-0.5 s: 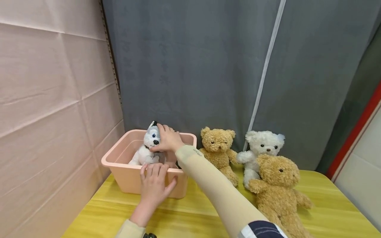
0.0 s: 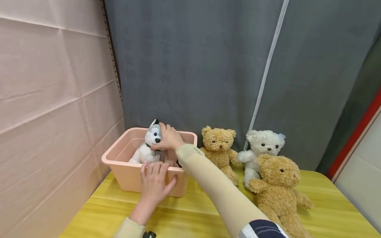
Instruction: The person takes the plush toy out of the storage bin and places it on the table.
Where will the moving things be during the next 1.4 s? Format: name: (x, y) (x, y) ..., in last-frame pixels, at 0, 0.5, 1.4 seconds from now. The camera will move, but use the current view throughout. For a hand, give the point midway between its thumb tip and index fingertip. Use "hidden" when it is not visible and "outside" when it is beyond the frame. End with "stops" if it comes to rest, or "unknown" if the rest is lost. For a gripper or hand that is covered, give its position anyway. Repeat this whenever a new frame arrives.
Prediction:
right hand: (153, 135) (154, 135) (154, 123)

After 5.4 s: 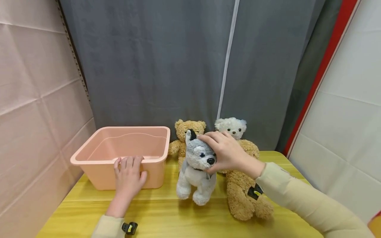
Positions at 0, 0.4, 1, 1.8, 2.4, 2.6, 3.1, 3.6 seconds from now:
grey and white plush husky: (198, 169) (198, 173) (196, 181) stops
left hand: (140, 166) (141, 166) (140, 167) (139, 164) (140, 164) (140, 165) (139, 157) (132, 134)
right hand: (202, 155) (202, 158) (198, 169) (191, 174) (192, 172) (191, 169) (193, 161) (219, 131)

